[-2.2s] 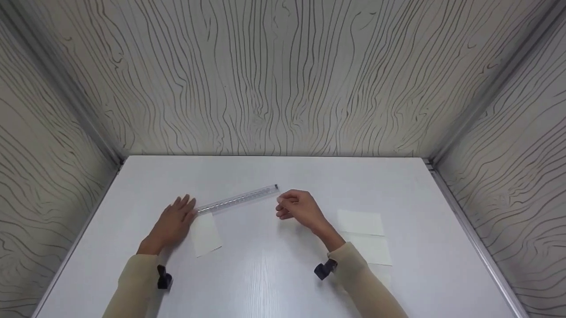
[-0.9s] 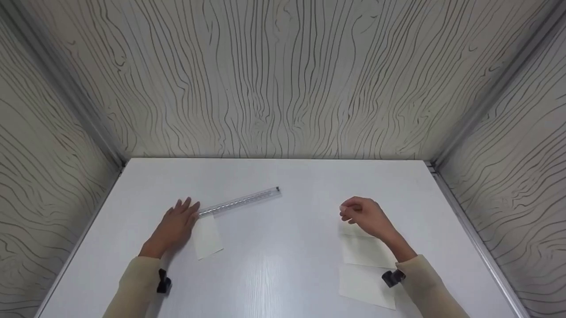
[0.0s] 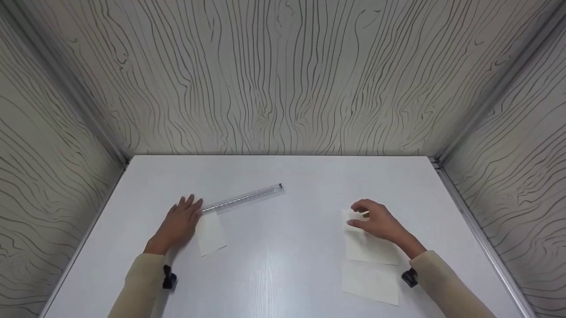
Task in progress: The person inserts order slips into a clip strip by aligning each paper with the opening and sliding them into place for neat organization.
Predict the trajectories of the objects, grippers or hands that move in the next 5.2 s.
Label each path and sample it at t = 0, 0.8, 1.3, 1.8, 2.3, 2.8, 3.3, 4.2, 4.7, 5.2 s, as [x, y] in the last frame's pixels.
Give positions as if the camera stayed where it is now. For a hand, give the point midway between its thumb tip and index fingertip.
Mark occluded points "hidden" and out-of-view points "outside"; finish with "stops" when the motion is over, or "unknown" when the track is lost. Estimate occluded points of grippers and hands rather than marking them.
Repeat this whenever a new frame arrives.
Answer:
right hand: [356, 222] [355, 224] [356, 221] [355, 222] [355, 223] [355, 223] [356, 221] [361, 216] [363, 214] [364, 209]

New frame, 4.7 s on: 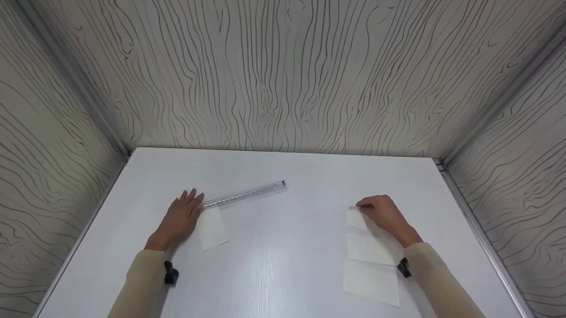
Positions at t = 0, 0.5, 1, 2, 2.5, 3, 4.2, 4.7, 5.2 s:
white paper order slip: [365, 218] [365, 215] [359, 209] [348, 199] [341, 196] [333, 195] [320, 198] [315, 199] [310, 199]
right hand: [366, 214] [367, 209] [365, 202] [358, 192] [355, 189] [349, 189] [336, 194] [331, 195] [326, 196]

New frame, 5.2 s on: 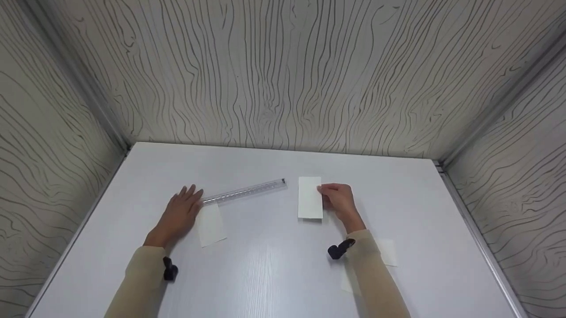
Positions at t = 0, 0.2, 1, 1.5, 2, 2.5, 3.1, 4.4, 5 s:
white paper order slip: [310, 198] [308, 199] [304, 200] [303, 200] [300, 199] [297, 199] [295, 199] [288, 200] [285, 201]
right hand: [326, 195] [324, 196] [320, 197] [318, 197] [315, 197] [311, 196] [309, 196] [301, 195] [297, 196]

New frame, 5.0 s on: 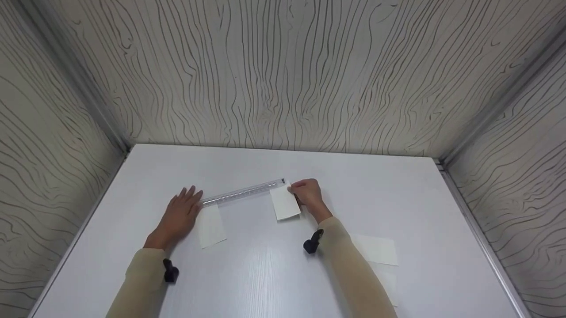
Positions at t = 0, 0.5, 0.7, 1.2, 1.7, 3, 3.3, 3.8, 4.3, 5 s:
white paper order slip: [285, 201] [283, 202] [282, 202] [280, 203] [277, 203] [271, 205] [268, 206] [264, 207] [261, 207] [256, 209]
right hand: [297, 196] [296, 196] [294, 196] [292, 196] [290, 197] [283, 199] [281, 199] [277, 201] [274, 201] [270, 203]

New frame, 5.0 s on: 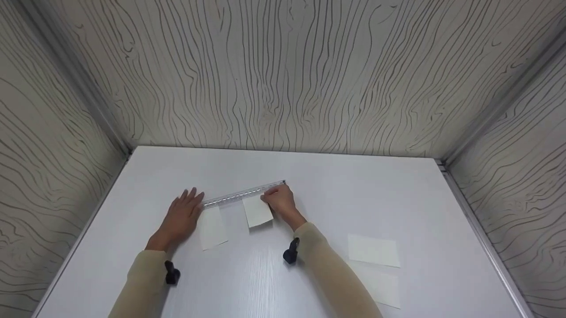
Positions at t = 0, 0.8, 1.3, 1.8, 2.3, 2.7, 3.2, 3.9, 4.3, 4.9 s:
white paper order slip: [257, 210] [252, 213] [248, 213] [245, 214] [238, 216] [235, 216] stops
right hand: [271, 204] [266, 206] [262, 206] [259, 207] [252, 209] [250, 209] [247, 210] [247, 210] [247, 209] [255, 208]

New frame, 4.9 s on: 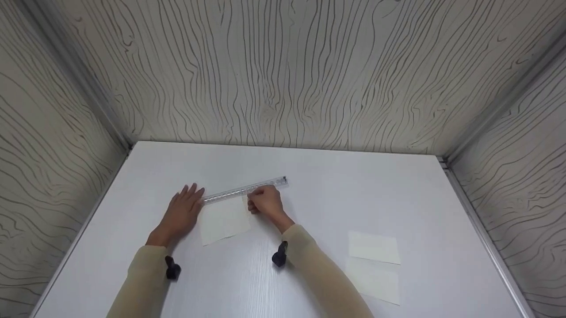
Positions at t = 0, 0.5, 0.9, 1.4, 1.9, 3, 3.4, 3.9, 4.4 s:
right hand: [255, 205] [263, 203] [274, 201] [288, 198] [306, 204] [345, 228] [351, 236] [356, 240] [359, 246]

